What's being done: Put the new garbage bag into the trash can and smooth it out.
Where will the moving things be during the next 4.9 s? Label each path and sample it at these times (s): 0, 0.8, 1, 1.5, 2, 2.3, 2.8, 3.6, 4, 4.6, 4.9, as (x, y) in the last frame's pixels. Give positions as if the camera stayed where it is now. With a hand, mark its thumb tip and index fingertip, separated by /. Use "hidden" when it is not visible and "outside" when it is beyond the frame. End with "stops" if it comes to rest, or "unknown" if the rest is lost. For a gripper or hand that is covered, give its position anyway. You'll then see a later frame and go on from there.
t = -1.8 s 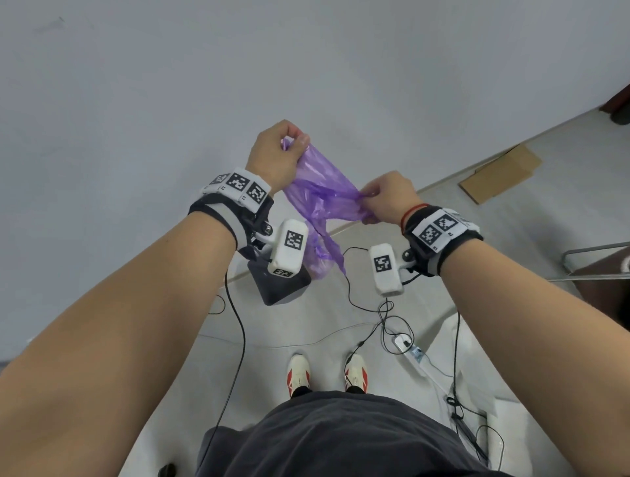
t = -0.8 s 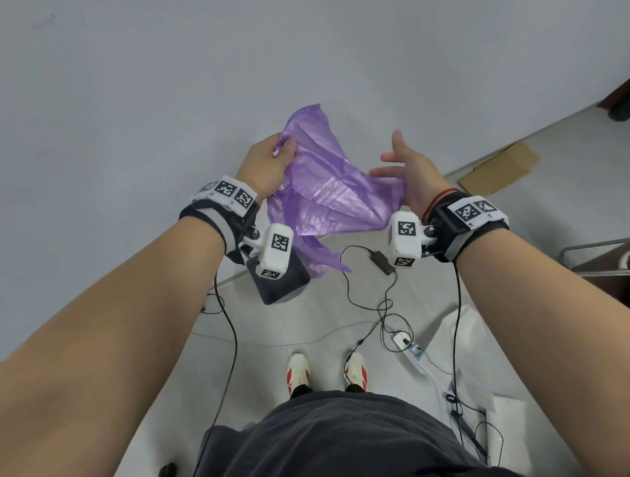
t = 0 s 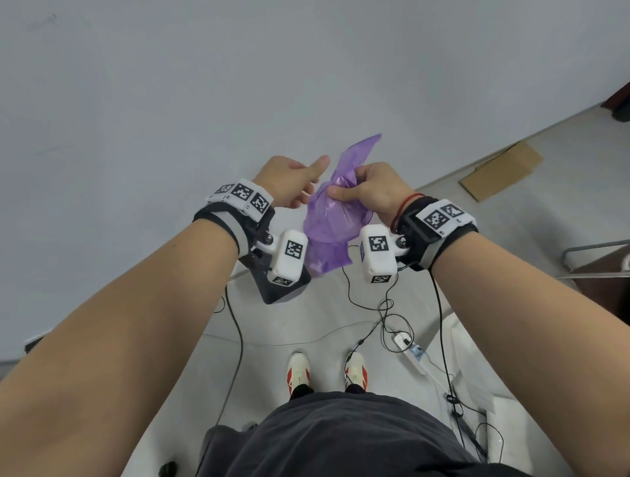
untied purple garbage bag: (335, 208) (330, 210) (336, 213) (346, 220) (337, 225) (339, 223) (323, 198) (333, 217) (311, 213) (320, 226) (327, 240)
left hand: (327, 157)/(316, 182) (331, 182)/(327, 193) (339, 173)/(338, 188) (351, 202)/(347, 199) (335, 200)/(334, 199) (328, 194)/(328, 195) (274, 174)/(285, 169) (307, 223)/(297, 211) (249, 225)/(246, 214) (211, 205)/(204, 218) (288, 205)/(256, 212)
right hand: (326, 193)/(337, 196) (336, 192)/(336, 197) (326, 184)/(340, 198) (333, 172)/(341, 194) (344, 191)/(354, 202) (342, 187)/(359, 204) (388, 211)/(394, 206) (372, 173)/(366, 166) (427, 187)/(422, 171) (420, 216)/(420, 224) (390, 233)/(409, 238)

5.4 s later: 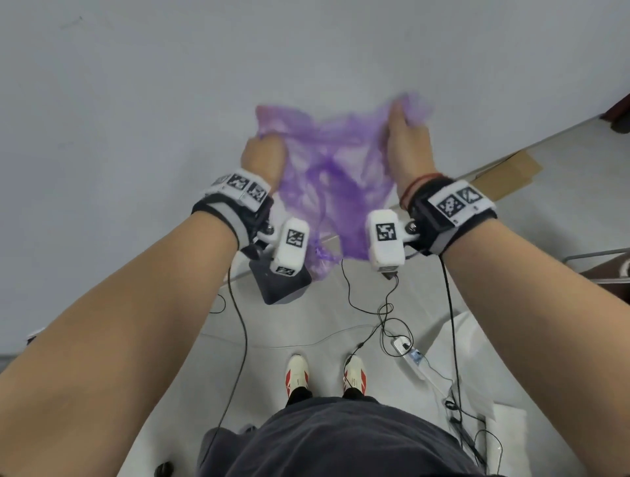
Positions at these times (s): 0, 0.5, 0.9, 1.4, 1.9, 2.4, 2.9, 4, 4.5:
untied purple garbage bag: (337, 175) (324, 254) (328, 235) (327, 241) (310, 217) (313, 227) (291, 205) (282, 255) (282, 259)
left hand: (274, 154)/(278, 157) (284, 222)/(285, 236) (298, 215)/(301, 208) (299, 258)/(291, 246) (289, 197)/(294, 209) (256, 236)/(261, 241) (308, 220)/(296, 222) (256, 265)/(253, 269) (273, 271)/(266, 271)
right hand: (398, 97)/(382, 139) (361, 221)/(352, 227) (354, 185)/(352, 194) (385, 205)/(383, 214) (317, 208)/(324, 208) (380, 211)/(373, 207) (297, 222)/(309, 217) (307, 251)/(314, 252) (291, 260)/(301, 254)

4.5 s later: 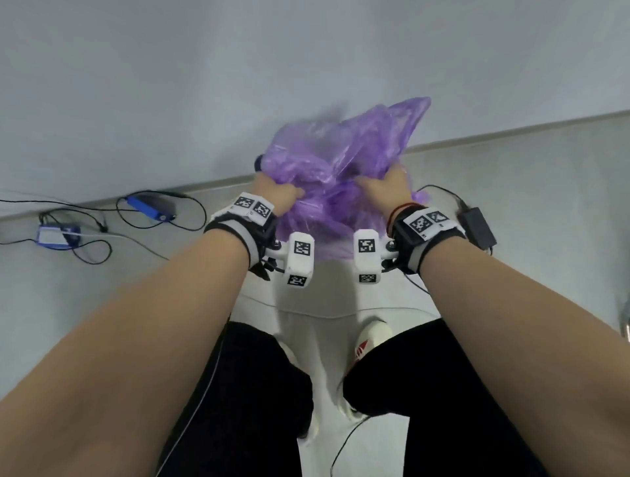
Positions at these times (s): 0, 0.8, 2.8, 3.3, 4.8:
untied purple garbage bag: (330, 172) (310, 210) (316, 212) (313, 201) (310, 222)
left hand: (304, 194)/(287, 188) (264, 181)/(255, 192) (264, 224)/(271, 240) (275, 203)/(267, 174) (271, 224)/(265, 225)
right hand: (352, 179)/(373, 172) (335, 181)/(334, 168) (374, 201)/(371, 214) (361, 182)/(373, 172) (341, 227)/(356, 219)

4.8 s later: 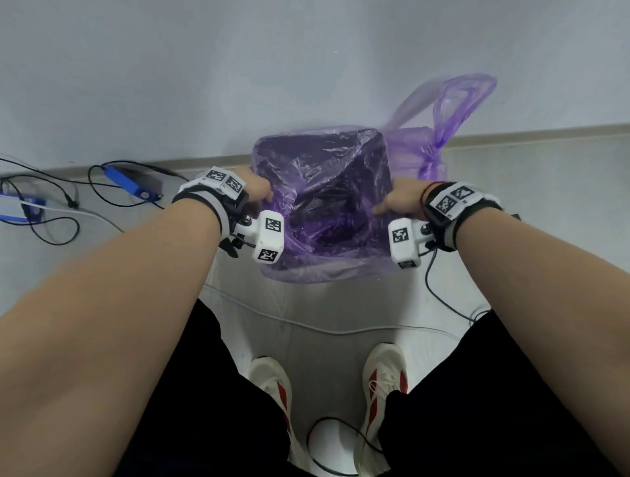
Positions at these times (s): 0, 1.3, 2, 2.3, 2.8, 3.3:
untied purple garbage bag: (325, 202) (334, 196) (320, 190) (300, 166) (299, 160) (312, 137)
dark gray square trash can: (323, 197) (337, 200) (320, 188) (300, 161) (299, 155) (312, 132)
left hand: (274, 201)/(266, 203) (276, 185)/(276, 188) (261, 190)/(254, 195) (241, 170)/(236, 176) (245, 165)/(239, 162) (295, 88)/(263, 86)
right hand: (365, 213)/(382, 207) (300, 224)/(307, 220) (387, 181)/(394, 173) (364, 150)/(367, 148) (358, 172)/(364, 155) (396, 117)/(416, 110)

